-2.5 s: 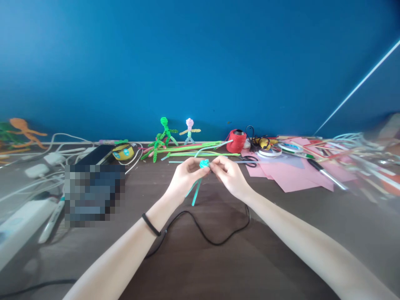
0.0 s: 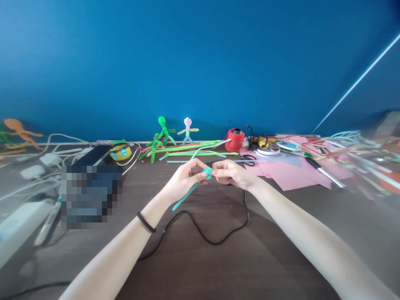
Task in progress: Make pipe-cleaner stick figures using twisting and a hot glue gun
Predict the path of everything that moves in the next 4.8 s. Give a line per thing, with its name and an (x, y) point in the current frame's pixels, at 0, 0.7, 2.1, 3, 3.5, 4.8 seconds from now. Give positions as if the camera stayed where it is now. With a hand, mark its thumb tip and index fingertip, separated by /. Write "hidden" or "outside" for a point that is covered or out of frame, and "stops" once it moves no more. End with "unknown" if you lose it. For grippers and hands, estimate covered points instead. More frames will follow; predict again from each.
teal pipe-cleaner figure: (202, 178) (195, 176) (184, 173) stops
black hot glue gun: (226, 182) (220, 170) (227, 157) (221, 165) (222, 165) (225, 159)
left hand: (210, 174)/(208, 172) (199, 165)/(195, 168) (184, 165)/(183, 163) (187, 164)/(184, 165) (187, 164)/(184, 164) (186, 162)/(181, 163)
right hand: (212, 175)/(221, 178) (215, 161)/(225, 170) (227, 171)/(223, 175) (213, 176)/(216, 174) (213, 175)/(220, 180) (215, 168)/(216, 167)

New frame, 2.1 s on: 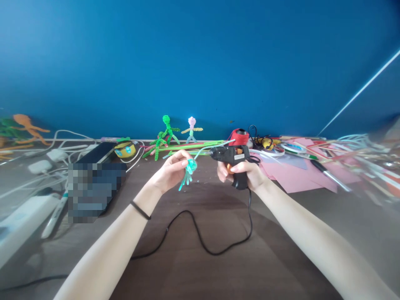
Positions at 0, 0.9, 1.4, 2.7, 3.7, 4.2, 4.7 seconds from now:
teal pipe-cleaner figure: (189, 172) (192, 172) (192, 171) (191, 170) (192, 170) (193, 170) (198, 170)
black hot glue gun: (234, 157) (228, 165) (228, 164) (232, 159) (223, 167) (223, 168) (228, 173)
left hand: (189, 163)/(188, 162) (193, 163)/(189, 163) (193, 163)/(189, 163) (191, 161)/(186, 161) (191, 160)/(187, 161) (193, 160)/(188, 162) (199, 162)/(194, 162)
right hand: (232, 171)/(228, 175) (219, 175)/(221, 173) (219, 175)/(225, 180) (221, 167)/(221, 166) (220, 160)/(223, 172) (224, 163)/(230, 173) (211, 176)/(212, 174)

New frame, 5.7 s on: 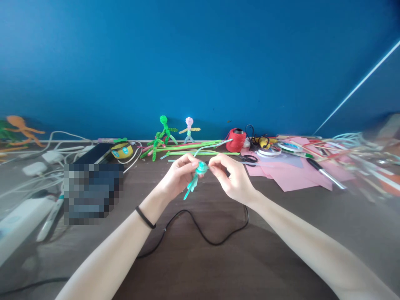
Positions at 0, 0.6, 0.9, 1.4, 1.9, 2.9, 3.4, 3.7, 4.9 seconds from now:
left hand: (199, 164)/(195, 167) (202, 162)/(198, 165) (202, 161)/(198, 165) (203, 162)/(198, 165) (206, 164)/(201, 165) (206, 163)/(205, 164) (208, 164)/(207, 165) (208, 165)/(207, 166) (192, 165)/(198, 162)
right hand: (211, 167)/(211, 172) (213, 167)/(212, 173) (213, 167)/(211, 173) (213, 169)/(206, 171) (214, 167)/(209, 171) (213, 167)/(210, 168) (210, 171)/(211, 169) (211, 170)/(212, 170) (220, 172)/(228, 177)

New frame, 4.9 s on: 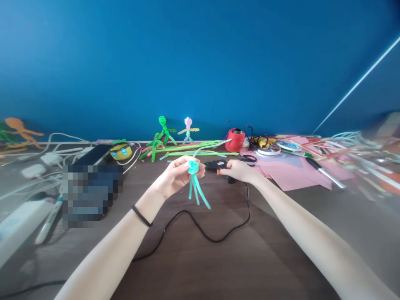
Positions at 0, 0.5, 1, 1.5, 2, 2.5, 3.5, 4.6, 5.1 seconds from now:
teal pipe-cleaner figure: (194, 177) (187, 174) stops
black hot glue gun: (221, 168) (228, 146) (221, 155) (222, 154) (222, 153) (221, 154) (224, 152) (215, 172) (215, 172)
left hand: (191, 166)/(196, 163) (183, 164)/(189, 160) (184, 163)/(190, 159) stops
right hand: (219, 172)/(228, 178) (228, 159)/(224, 157) (220, 167)/(218, 169) (218, 165)/(221, 159) (219, 165)/(224, 156) (217, 167)/(223, 157) (220, 161)/(219, 153) (212, 169)/(212, 170) (214, 169)/(222, 175)

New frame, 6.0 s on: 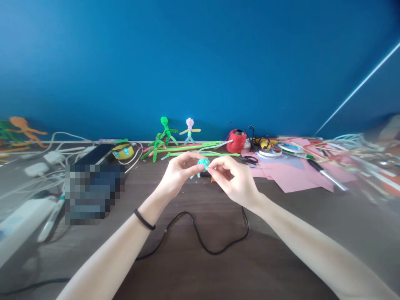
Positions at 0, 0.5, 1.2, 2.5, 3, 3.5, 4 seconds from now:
teal pipe-cleaner figure: (202, 167) (203, 166) (205, 166) (206, 171) (205, 178) stops
left hand: (205, 167)/(204, 161) (206, 166)/(204, 160) (206, 164)/(205, 160) (208, 168)/(208, 163) (207, 164)/(213, 162) (207, 161)/(212, 164) (211, 167)/(216, 162)
right hand: (210, 170)/(211, 171) (213, 168)/(211, 170) (212, 166)/(219, 164) (211, 165)/(215, 165) (212, 165)/(210, 156) (211, 165)/(207, 162) (211, 165)/(208, 163)

